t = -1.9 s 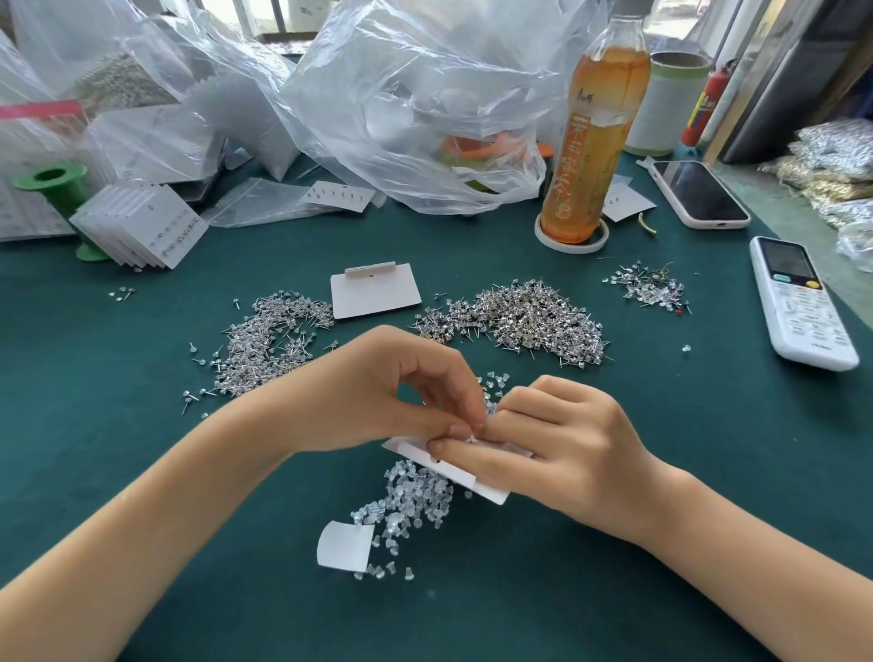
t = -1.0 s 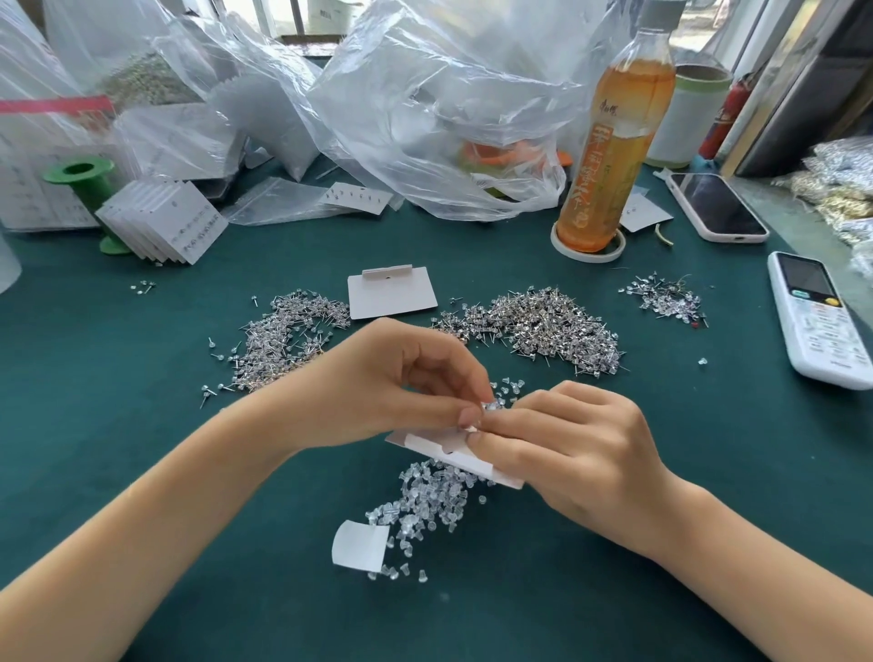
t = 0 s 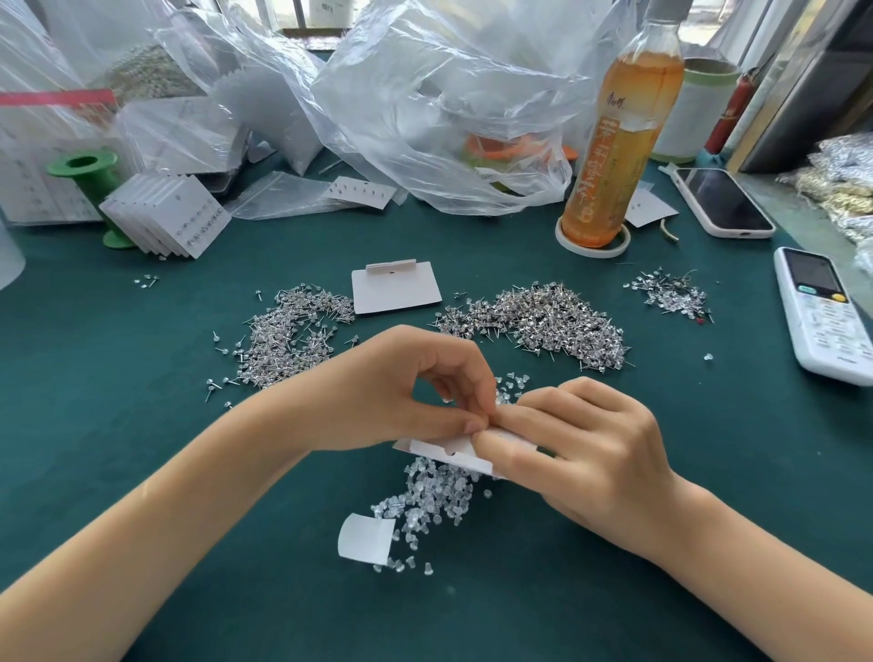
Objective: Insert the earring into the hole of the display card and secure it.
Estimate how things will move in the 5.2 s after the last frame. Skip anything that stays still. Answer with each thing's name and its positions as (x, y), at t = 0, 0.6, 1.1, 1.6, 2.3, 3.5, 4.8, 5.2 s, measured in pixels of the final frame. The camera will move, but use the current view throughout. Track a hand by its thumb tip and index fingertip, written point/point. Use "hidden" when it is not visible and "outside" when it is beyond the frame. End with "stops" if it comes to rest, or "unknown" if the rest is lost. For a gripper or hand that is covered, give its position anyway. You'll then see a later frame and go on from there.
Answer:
white earring display card: (464, 449) (492, 350) (297, 301) (291, 316) (339, 360) (300, 316) (322, 340) (317, 337)
left hand: (480, 426)/(493, 413) (488, 404)/(498, 285) (308, 343)/(287, 252) (305, 355)/(282, 259) (348, 399)/(341, 293) (317, 349)/(288, 262) (333, 374)/(319, 285) (333, 372)/(319, 282)
right hand: (492, 413)/(479, 428) (494, 352)/(497, 330) (375, 350)/(379, 341) (353, 364)/(348, 368) (390, 353)/(376, 347) (341, 374)/(331, 359) (379, 343)/(368, 341) (383, 365)/(371, 362)

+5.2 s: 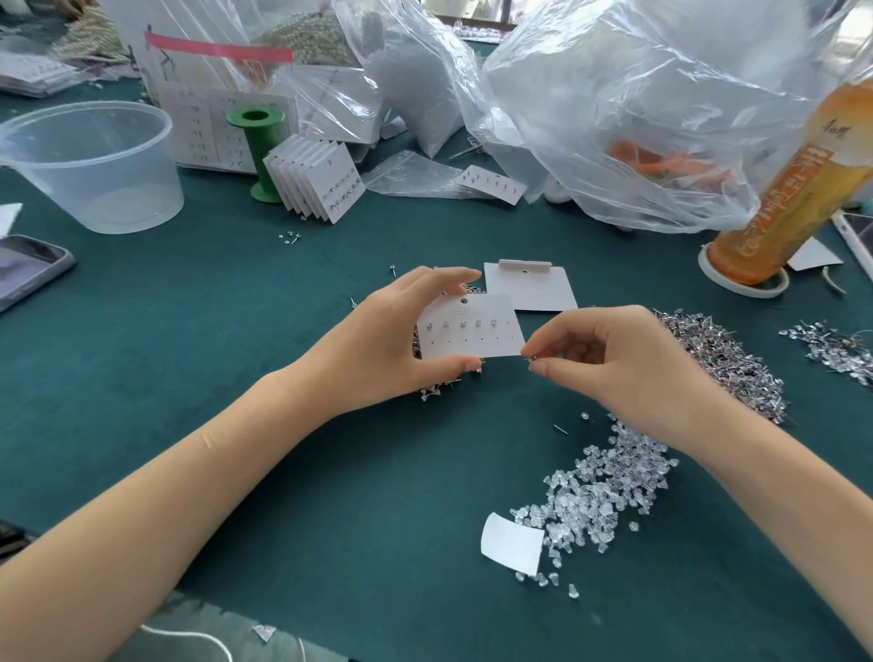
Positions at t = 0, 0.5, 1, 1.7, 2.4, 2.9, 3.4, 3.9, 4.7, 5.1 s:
white earring display card: (469, 326) (467, 326) (467, 327) (468, 328) (464, 327) (462, 325) (463, 329) (467, 334) (475, 335) (488, 350)
silver stud earring: (527, 359) (522, 360) (518, 362) (519, 378) (520, 395) (520, 405) (509, 409) (519, 366) (537, 382) (536, 344)
left hand: (481, 365)/(479, 272) (478, 363)/(475, 274) (480, 363)/(476, 275) (479, 365)/(474, 281) (477, 360)/(474, 285) (471, 359)/(473, 285) (476, 362)/(474, 289) (479, 368)/(481, 293) (483, 370)/(486, 286) (490, 385)/(499, 289)
right hand: (528, 368)/(524, 362) (528, 364)/(520, 361) (525, 368)/(512, 367) (515, 376)/(530, 372) (497, 409)/(549, 402) (524, 419)/(524, 388) (513, 414)/(509, 413) (521, 373)/(523, 371) (545, 381)/(539, 391) (547, 340)/(535, 347)

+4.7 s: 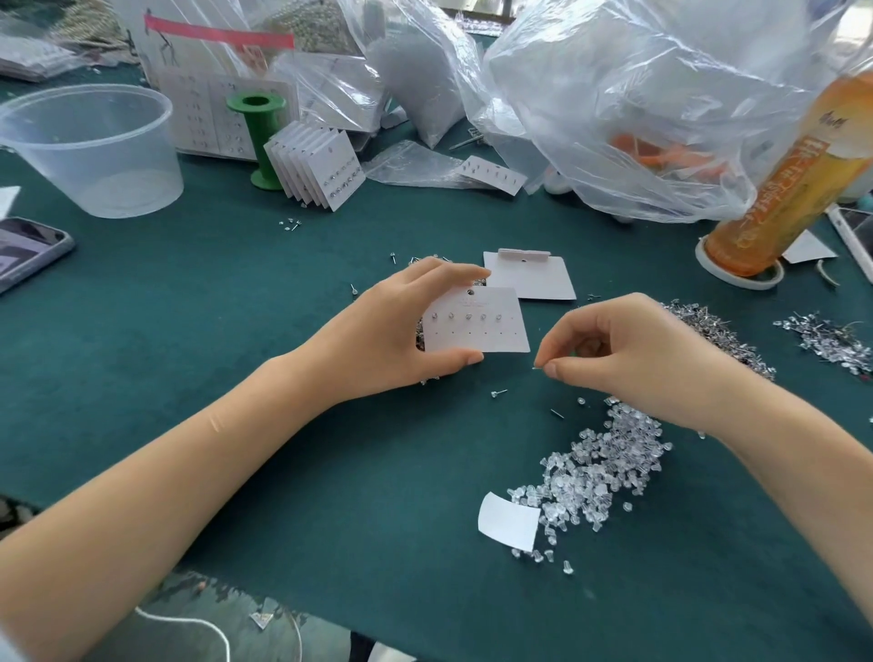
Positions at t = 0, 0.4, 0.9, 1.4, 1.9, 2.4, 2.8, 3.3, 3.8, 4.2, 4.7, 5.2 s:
white earring display card: (475, 321) (488, 335) (494, 342) (497, 342) (510, 349) (522, 342) (604, 381) (669, 378) (712, 340) (723, 329) (706, 344) (700, 358)
silver stud earring: (536, 367) (535, 330) (536, 342) (544, 342) (552, 350) (571, 343) hidden hidden hidden hidden hidden hidden
left hand: (483, 354)/(487, 272) (489, 369)/(499, 275) (497, 376)/(506, 281) (503, 377)/(512, 280) (513, 384)/(523, 286) (524, 380)/(527, 278) (599, 429)/(617, 306) (669, 428)/(686, 304) (601, 328)/(604, 293) (583, 404)/(594, 396) (590, 431)/(604, 426) (587, 439)/(595, 435)
right hand: (544, 366)/(538, 375) (546, 326)/(534, 332) (546, 333)/(534, 339) (552, 335)/(540, 343) (560, 341)/(545, 349) (592, 314)/(579, 294) (657, 375)/(642, 396) (720, 391)/(708, 386) (757, 361)/(748, 346) (771, 348)/(765, 334) (753, 363)/(746, 351) (747, 375)/(735, 361)

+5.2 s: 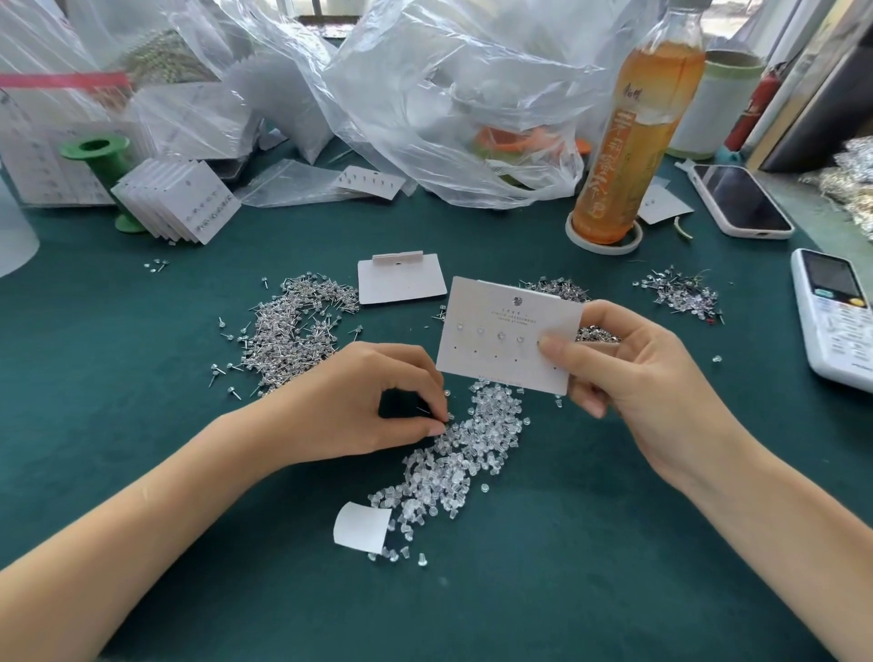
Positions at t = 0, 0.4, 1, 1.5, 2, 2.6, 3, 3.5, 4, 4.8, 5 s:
white earring display card: (509, 336) (504, 342) (454, 431) (461, 438) (464, 443) (460, 445) (460, 439) (453, 441) (523, 321) (495, 347) (446, 422)
clear plastic earring back: hidden (452, 417) (478, 383) (480, 397) (479, 412) hidden hidden hidden hidden hidden hidden
left hand: (443, 429)/(450, 423) (446, 420)/(454, 416) (479, 388)/(479, 389) (489, 402)/(484, 404) (488, 412)/(484, 414) (480, 426)/(479, 429) (483, 415)/(480, 416) (482, 416)/(481, 419) (436, 411)/(448, 403) (434, 388)/(437, 386) (428, 317)/(427, 327)
right hand: (543, 345)/(542, 333) (541, 349)/(542, 339) (507, 401)/(489, 416) (501, 412)/(489, 424) (495, 409)/(489, 425) (489, 419)/(484, 425) (486, 420)/(489, 422) (483, 413)/(483, 420) (551, 341)/(572, 358) (537, 357)/(537, 375) (509, 390)/(490, 409)

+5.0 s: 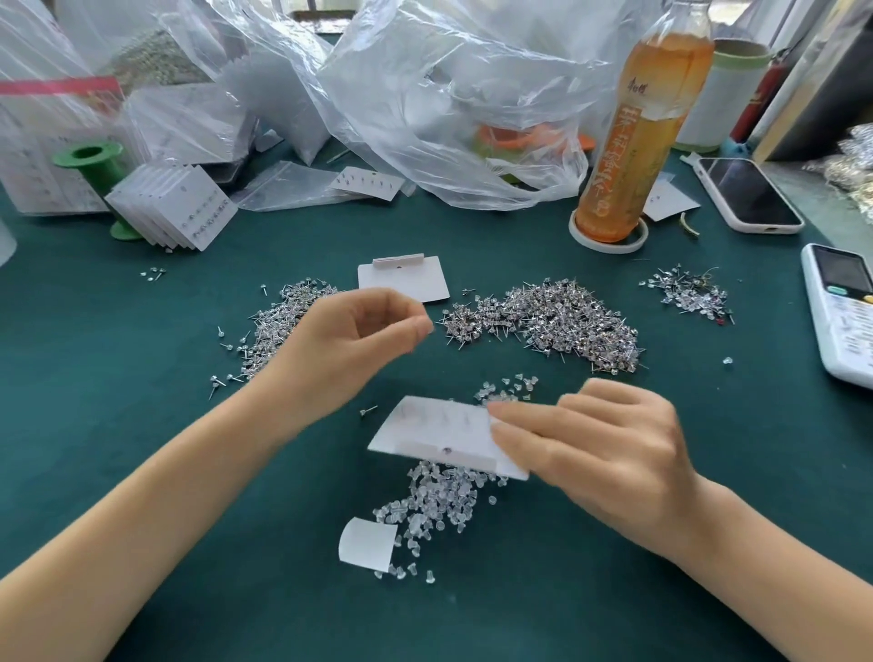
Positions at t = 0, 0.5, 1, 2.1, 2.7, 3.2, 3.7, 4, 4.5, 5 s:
white earring display card: (450, 435) (456, 462) (457, 461) (460, 455) (466, 370) (446, 348) (393, 330) (396, 346) (403, 355) (403, 359)
silver stud earring: hidden hidden hidden hidden hidden hidden (436, 326) (438, 342) (445, 350) (445, 355)
left hand: (430, 325)/(429, 336) (498, 416)/(498, 428) (495, 422)/(496, 433) (497, 433)/(497, 440) (440, 298)/(453, 289) (447, 403)/(446, 287) (398, 375)/(383, 284) (403, 386)/(389, 301) (408, 396)/(399, 309) (410, 401)/(403, 311)
right hand: (515, 401)/(496, 420) (493, 418)/(486, 433) (499, 413)/(492, 431) (509, 414)/(530, 448) (495, 384)/(536, 394) (477, 353)/(511, 345) (507, 287)/(511, 304) (494, 340)/(497, 333) (483, 318)/(490, 322) (477, 326)/(485, 327)

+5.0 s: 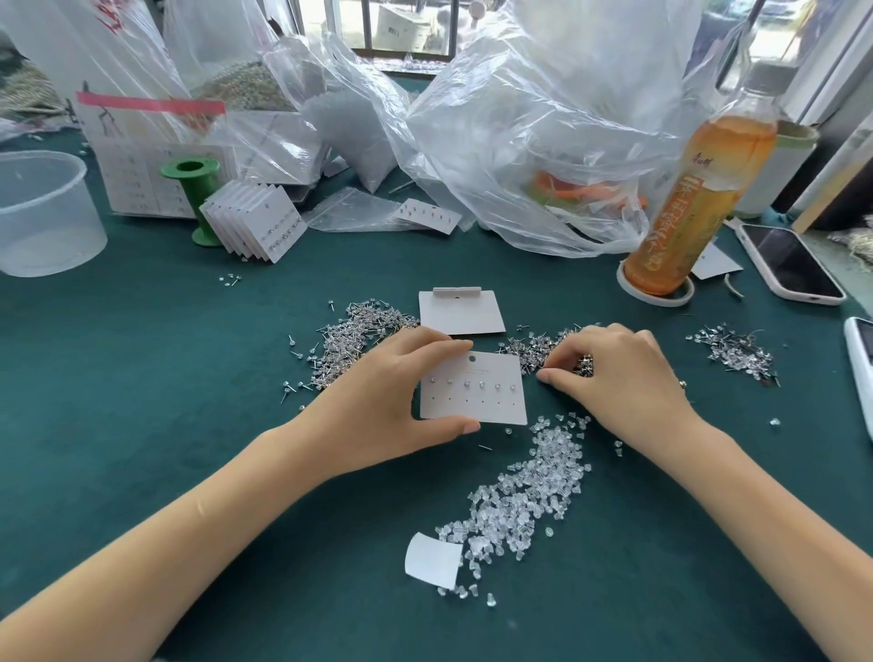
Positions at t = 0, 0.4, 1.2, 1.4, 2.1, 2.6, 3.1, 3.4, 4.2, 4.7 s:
white earring display card: (472, 388) (469, 385) (486, 402) (493, 409) (499, 416) (496, 416) (500, 426) (498, 422) stops
silver stud earring: (513, 388) (510, 384) hidden hidden (545, 414) (539, 417) (543, 428) (540, 425) (540, 425) hidden
rhinestone stud earring: hidden (532, 364) (487, 384) (467, 401) (457, 420) stops
rhinestone stud earring: hidden hidden hidden hidden hidden hidden hidden (553, 339) (506, 370) (471, 416)
left hand: (479, 428)/(473, 342) (477, 425)/(470, 344) (493, 443)/(484, 334) (500, 453)/(493, 340) (498, 453)/(497, 344) (501, 460)/(494, 356) (503, 468)/(493, 374) (504, 464)/(494, 369) (503, 466)/(493, 366) (502, 463)/(494, 354)
right hand: (536, 363)/(543, 365) (530, 361)/(534, 358) (490, 397)/(493, 395) (476, 414)/(480, 408) (469, 412)/(457, 394) (533, 377)/(536, 374) (531, 360)/(537, 351) (554, 341)/(555, 342) (505, 378)/(508, 374) (465, 419)/(479, 424)

